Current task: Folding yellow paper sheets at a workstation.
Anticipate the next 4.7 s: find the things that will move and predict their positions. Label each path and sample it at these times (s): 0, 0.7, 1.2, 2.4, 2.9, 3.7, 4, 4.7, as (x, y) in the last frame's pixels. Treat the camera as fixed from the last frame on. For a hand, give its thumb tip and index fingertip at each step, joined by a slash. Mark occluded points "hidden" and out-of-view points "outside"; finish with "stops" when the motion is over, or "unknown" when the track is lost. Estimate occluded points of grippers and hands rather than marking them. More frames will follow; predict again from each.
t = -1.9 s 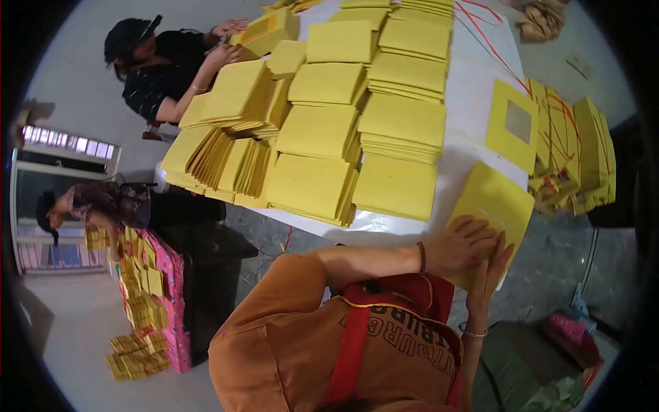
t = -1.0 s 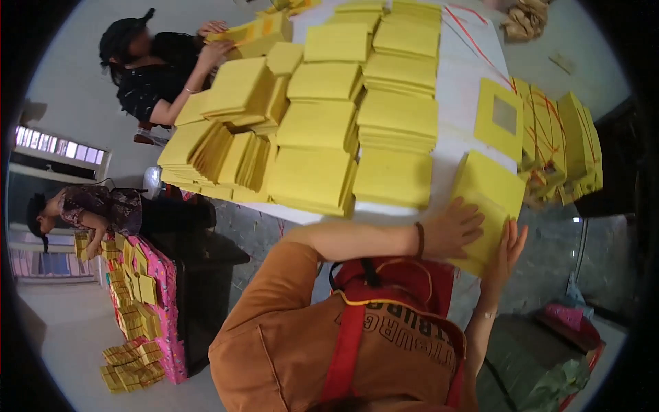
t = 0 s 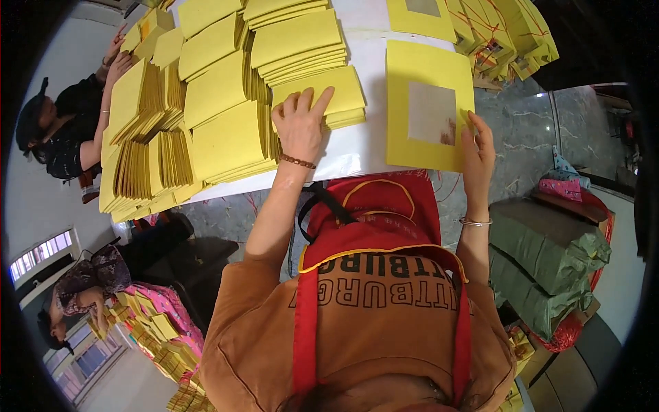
bunch of yellow sheets with silver foil squares: (430, 107) (430, 107) (428, 110) (439, 107) (440, 109) (456, 110) stops
left hand: (318, 113)/(330, 89) (338, 128)/(330, 101) (345, 124)/(332, 95) (435, 100)/(437, 100) (431, 96)/(434, 100) (446, 106)/(444, 95) (450, 109)/(446, 95) (444, 108)/(444, 97)
right hand: (466, 131)/(470, 114) (469, 131)/(481, 116) (463, 137)/(472, 123) (450, 111)/(453, 95) (456, 110)/(449, 98) (443, 126)/(450, 95) (438, 130)/(451, 96) (441, 133)/(449, 97)

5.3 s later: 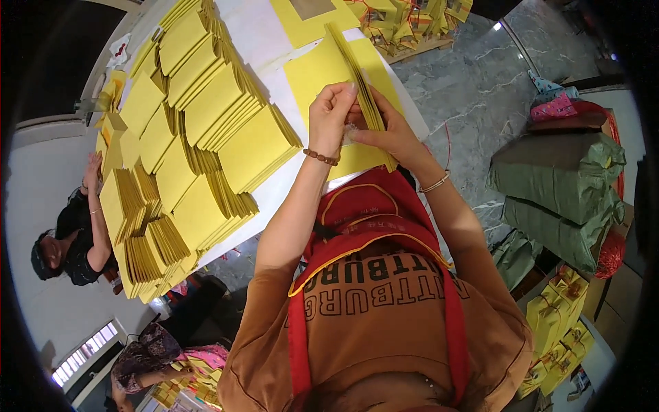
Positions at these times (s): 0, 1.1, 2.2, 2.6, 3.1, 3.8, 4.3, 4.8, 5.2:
left hand: (349, 87)/(354, 90) (354, 91)/(354, 94) (349, 101)/(336, 75) (355, 98)/(357, 94) (352, 99)/(352, 99) (362, 101)/(359, 94) (369, 103)/(361, 94) stops
right hand: (355, 135)/(361, 86) (372, 115)/(365, 95) (378, 113)/(366, 94) (376, 115)/(366, 95) (363, 121)/(363, 91) (374, 114)/(366, 97) stops

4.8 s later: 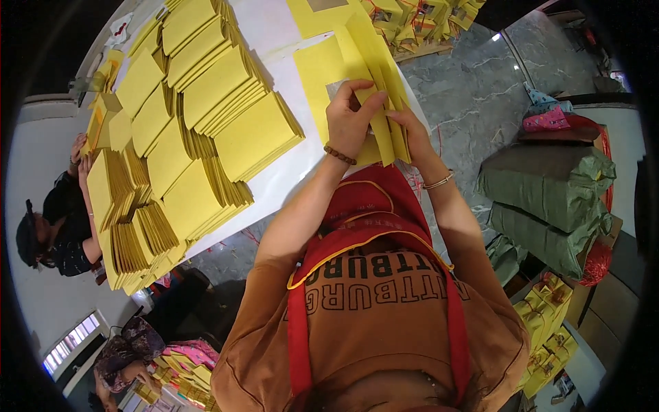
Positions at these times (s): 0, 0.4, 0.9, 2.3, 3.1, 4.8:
left hand: (381, 95)/(371, 86) (380, 95)/(371, 88) (365, 94)/(366, 89) (365, 97)/(361, 80) (382, 99)/(368, 79) (374, 96)/(368, 85)
right hand: (391, 110)/(377, 89) (387, 111)/(378, 88) (392, 108)/(377, 88) (381, 115)/(378, 87) (372, 124)/(378, 85) (388, 107)/(378, 86)

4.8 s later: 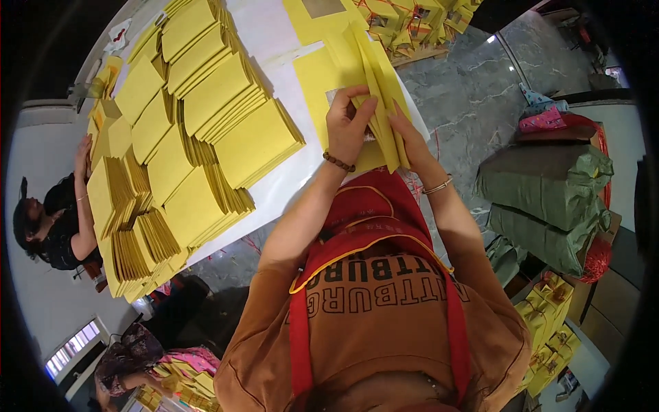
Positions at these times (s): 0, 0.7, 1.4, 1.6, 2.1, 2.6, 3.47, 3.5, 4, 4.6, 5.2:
right hand: (387, 113)/(377, 92) (375, 124)/(377, 89) (372, 129)/(378, 93) (369, 134)/(376, 92) (371, 135)/(377, 92) (391, 108)/(376, 94) (377, 124)/(378, 91) (378, 124)/(379, 92) (378, 122)/(378, 91) (382, 120)/(378, 94) (372, 132)/(377, 90)

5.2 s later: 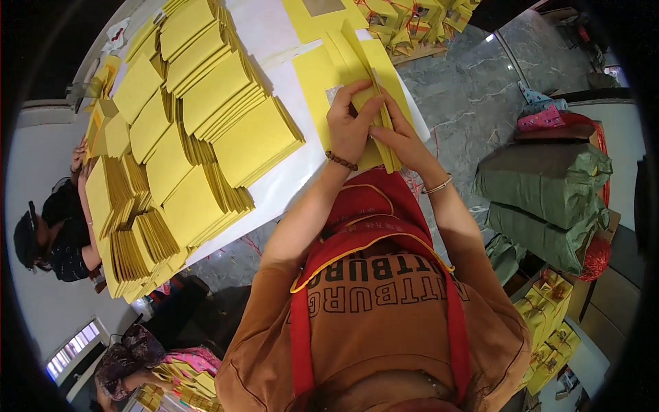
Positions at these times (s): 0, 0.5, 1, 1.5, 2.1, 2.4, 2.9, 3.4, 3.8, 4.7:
left hand: (376, 100)/(369, 85) (374, 99)/(369, 88) (358, 96)/(355, 83) (375, 99)/(369, 84) (375, 99)/(369, 85) (370, 98)/(366, 90) (362, 95)/(361, 84) (378, 102)/(369, 86) (368, 98)/(365, 92) (350, 90)/(333, 73)
right hand: (372, 130)/(377, 88) (377, 123)/(380, 89) (380, 123)/(378, 91) (374, 127)/(377, 88) (377, 125)/(377, 90) (385, 115)/(378, 92) (379, 122)/(377, 90) (374, 129)/(377, 88) (382, 117)/(378, 92) (399, 90)/(380, 88)

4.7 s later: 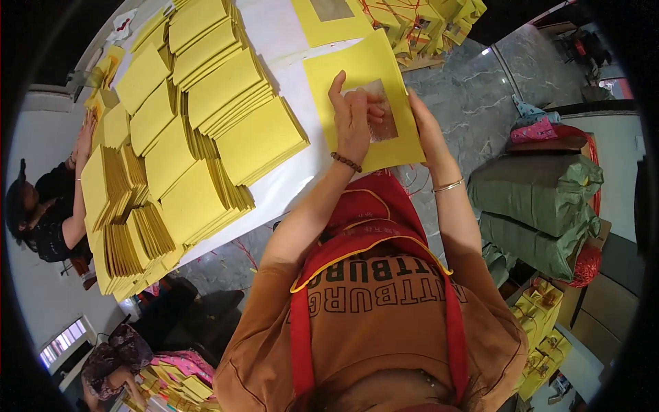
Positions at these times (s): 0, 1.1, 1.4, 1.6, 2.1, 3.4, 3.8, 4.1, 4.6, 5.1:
bunch of yellow sheets with silver foil squares: (373, 105) (376, 88) (380, 96) (382, 106) (378, 130) (365, 126) (366, 124) (367, 127) stops
left hand: (360, 94)/(344, 76) (341, 101)/(331, 86) (335, 110)/(319, 81) (312, 113)/(310, 84) (343, 149)/(355, 131) (333, 144)/(330, 125) (341, 139)/(333, 113) (393, 139)/(392, 104) (382, 142)/(383, 107) (378, 137)/(376, 100)
right hand: (406, 97)/(387, 94) (423, 90)/(409, 80) (418, 94)/(405, 84) (418, 104)/(403, 96) (431, 129)/(430, 104) (403, 129)/(402, 114) (403, 127)/(403, 114) (402, 125)/(402, 112) (368, 137)/(368, 99) (374, 123)/(373, 94)

